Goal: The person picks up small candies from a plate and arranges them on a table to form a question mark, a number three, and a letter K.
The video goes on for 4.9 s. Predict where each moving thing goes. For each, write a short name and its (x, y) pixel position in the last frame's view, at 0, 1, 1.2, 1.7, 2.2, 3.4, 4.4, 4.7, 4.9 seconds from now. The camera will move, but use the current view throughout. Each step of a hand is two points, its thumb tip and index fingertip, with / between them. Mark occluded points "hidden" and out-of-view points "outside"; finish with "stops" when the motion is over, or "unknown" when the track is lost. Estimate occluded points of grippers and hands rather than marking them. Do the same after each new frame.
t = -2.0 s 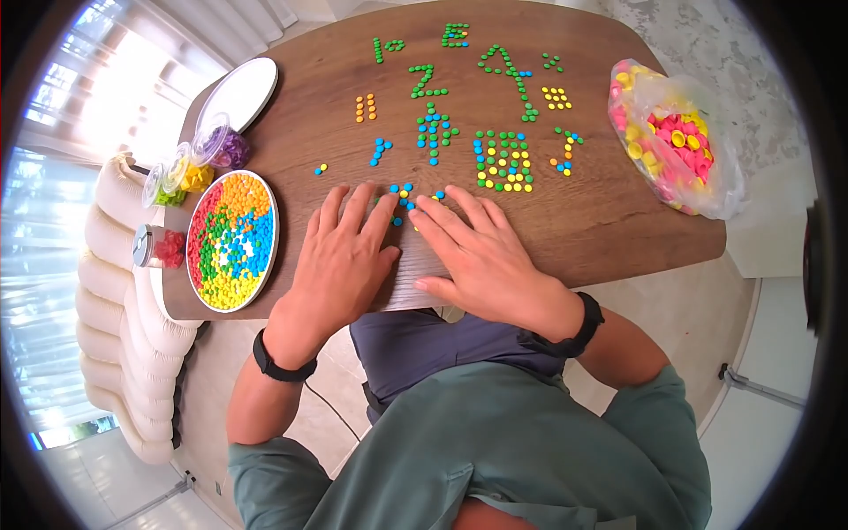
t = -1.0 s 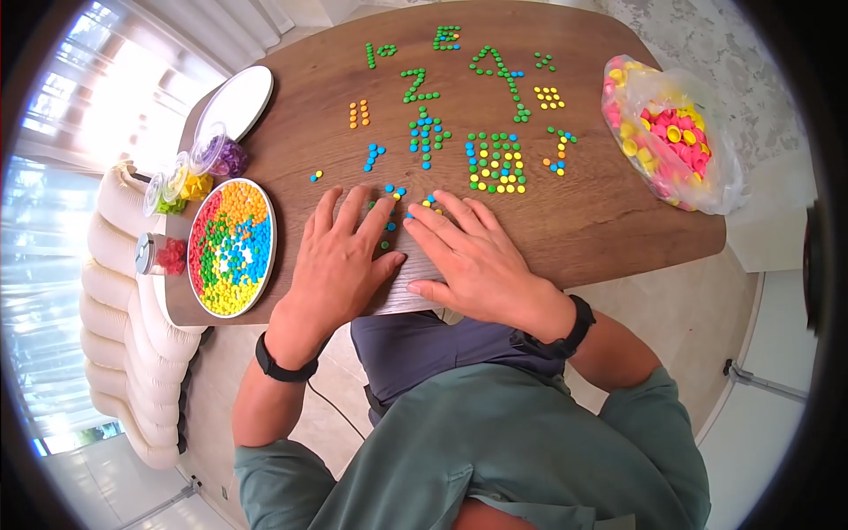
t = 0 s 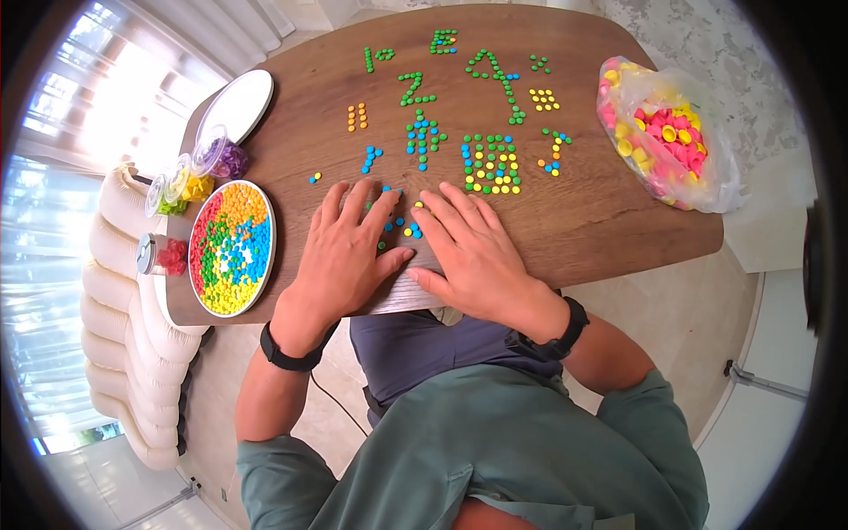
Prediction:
left hand: (400, 252)/(393, 194) (398, 246)/(387, 191) (391, 244)/(378, 187) (398, 240)/(392, 184) (388, 242)/(377, 184) (395, 243)/(380, 188) (399, 248)/(392, 191) unknown
right hand: (416, 272)/(421, 213) (406, 267)/(410, 204) (403, 267)/(408, 201) (399, 269)/(405, 202) (406, 276)/(411, 206) (408, 270)/(416, 207) (403, 269)/(411, 202) (410, 267)/(416, 206) (414, 268)/(417, 211)

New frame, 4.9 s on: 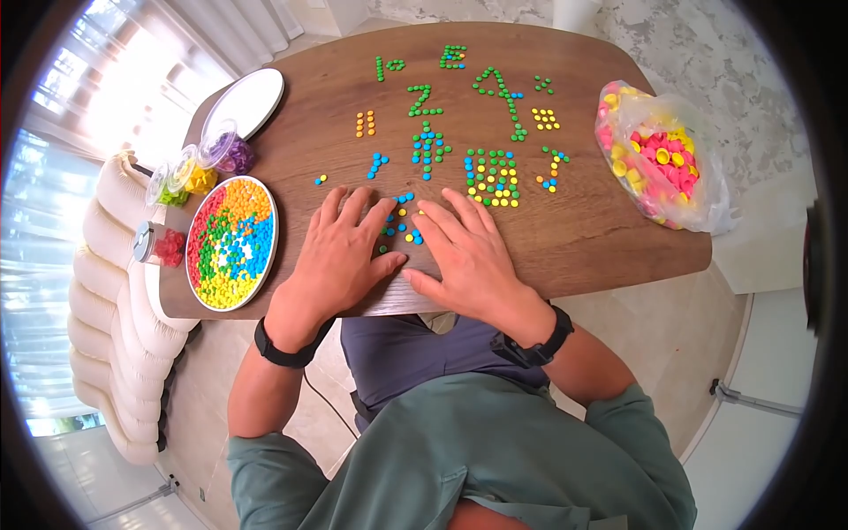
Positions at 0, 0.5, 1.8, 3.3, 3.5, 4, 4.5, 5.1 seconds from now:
right hand: (414, 273)/(421, 218) (415, 277)/(419, 222) (414, 277)/(420, 221) (411, 291)/(417, 226) (411, 290)/(418, 227) (430, 294)/(441, 233) (436, 294)/(448, 233) (437, 294)/(448, 234)

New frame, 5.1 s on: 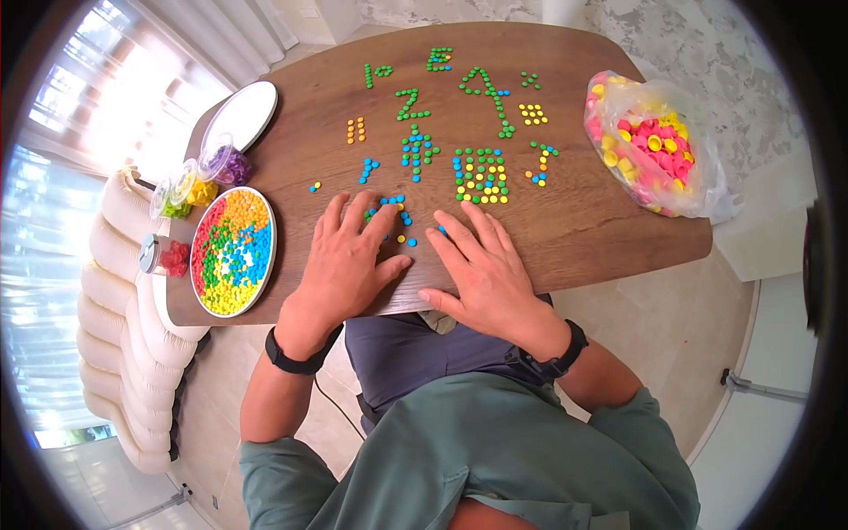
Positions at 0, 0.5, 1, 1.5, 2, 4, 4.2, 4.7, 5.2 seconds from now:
left hand: (400, 261)/(392, 207) (388, 263)/(378, 209) (389, 251)/(376, 199) (392, 262)/(383, 209) (392, 262)/(387, 206) unknown

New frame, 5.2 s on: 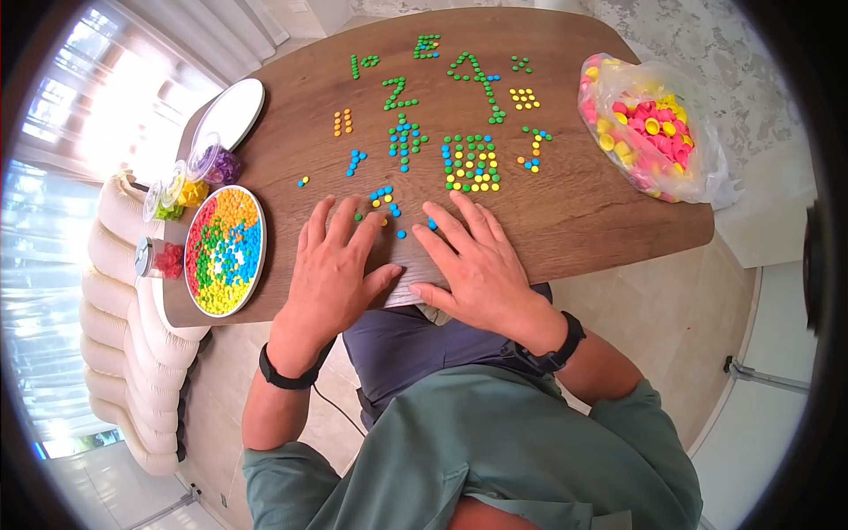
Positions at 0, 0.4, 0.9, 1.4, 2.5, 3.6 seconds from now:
left hand: (386, 269)/(380, 213) (375, 265)/(369, 212) (373, 264)/(369, 214) (369, 254)/(370, 210) (376, 248)/(370, 200) (389, 232)/(383, 183)

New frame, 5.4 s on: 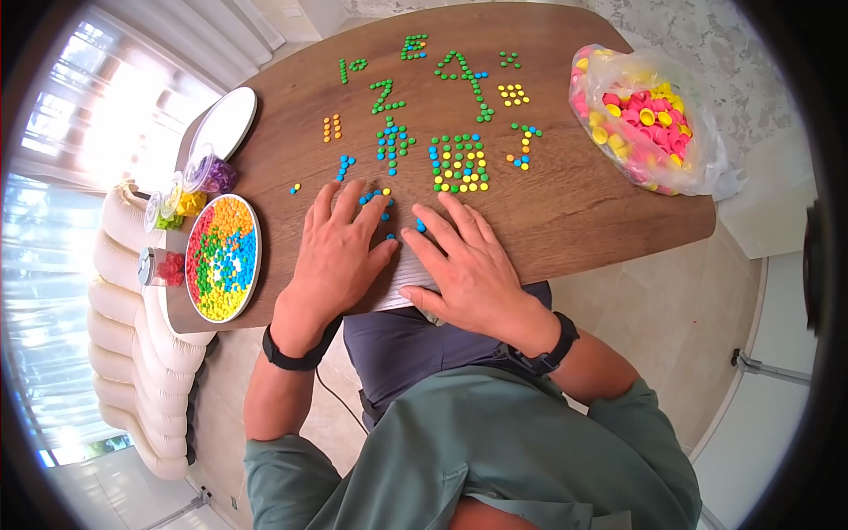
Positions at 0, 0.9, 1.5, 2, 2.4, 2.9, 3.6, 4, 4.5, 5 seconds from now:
left hand: (385, 244)/(382, 198) (380, 261)/(378, 215) (370, 254)/(361, 207) (366, 255)/(357, 209) (369, 261)/(363, 216) (369, 273)/(361, 226) (372, 268)/(359, 220) (371, 269)/(358, 219) (368, 271)/(363, 225) (331, 242)/(334, 216)
right hand: (410, 291)/(411, 232) (405, 284)/(414, 225) (383, 263)/(397, 202) (381, 265)/(394, 203) (383, 269)/(393, 210) (398, 280)/(409, 226) (408, 286)/(420, 233) (399, 281)/(407, 225) (384, 269)/(391, 210) (394, 287)/(399, 235)

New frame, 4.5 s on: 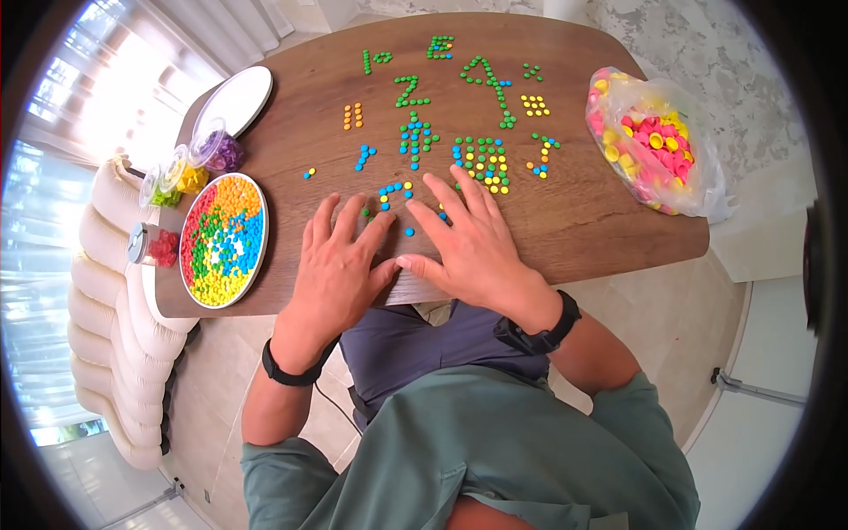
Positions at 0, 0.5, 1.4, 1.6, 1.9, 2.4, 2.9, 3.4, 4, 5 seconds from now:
left hand: (385, 263)/(386, 216) (353, 229)/(360, 203) (374, 224)/(386, 212) (377, 228)/(388, 214) (378, 232)/(387, 217) (370, 228)/(376, 214) (370, 229)/(378, 213) (372, 234)/(381, 215) (368, 237)/(380, 214) (381, 239)/(398, 208)
right hand: (405, 262)/(416, 204) (415, 281)/(423, 229) (413, 282)/(418, 230) (412, 284)/(414, 229) (415, 273)/(417, 219) (439, 188)/(433, 168) (424, 238)/(417, 204) (416, 247)/(414, 199) (418, 266)/(410, 221) (440, 246)/(449, 206)

